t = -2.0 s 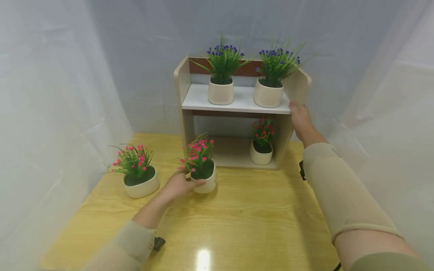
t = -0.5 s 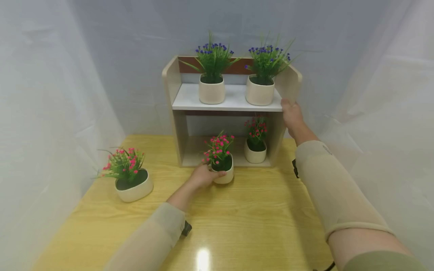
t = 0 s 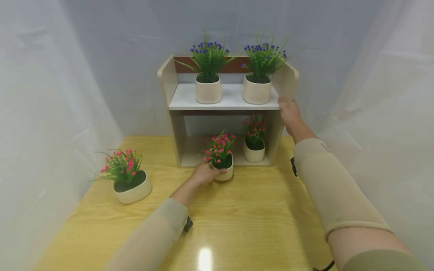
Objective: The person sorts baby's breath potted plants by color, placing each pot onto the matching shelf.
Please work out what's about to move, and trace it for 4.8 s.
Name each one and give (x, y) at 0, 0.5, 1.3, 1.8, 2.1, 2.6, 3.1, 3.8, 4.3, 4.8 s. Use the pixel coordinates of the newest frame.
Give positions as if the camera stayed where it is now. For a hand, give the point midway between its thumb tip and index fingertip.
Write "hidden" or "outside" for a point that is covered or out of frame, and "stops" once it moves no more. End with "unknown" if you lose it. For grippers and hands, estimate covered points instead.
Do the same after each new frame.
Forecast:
pink flower plant in cream pot: (222, 160) (224, 155) (225, 151) (227, 148) stops
left hand: (217, 161) (218, 155) (221, 151) (224, 151) (224, 151) (224, 154) (211, 153) (168, 158) (147, 178) (111, 199)

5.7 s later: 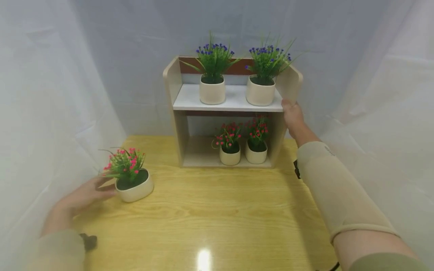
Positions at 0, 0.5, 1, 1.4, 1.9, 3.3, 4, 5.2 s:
pink flower plant in cream pot: (132, 178) (133, 177) (137, 175) (145, 165) (158, 160) (199, 153) (200, 150) (201, 147)
left hand: (114, 179) (122, 181) (128, 177) (136, 167) (151, 166) (194, 157) (194, 152) (195, 148)

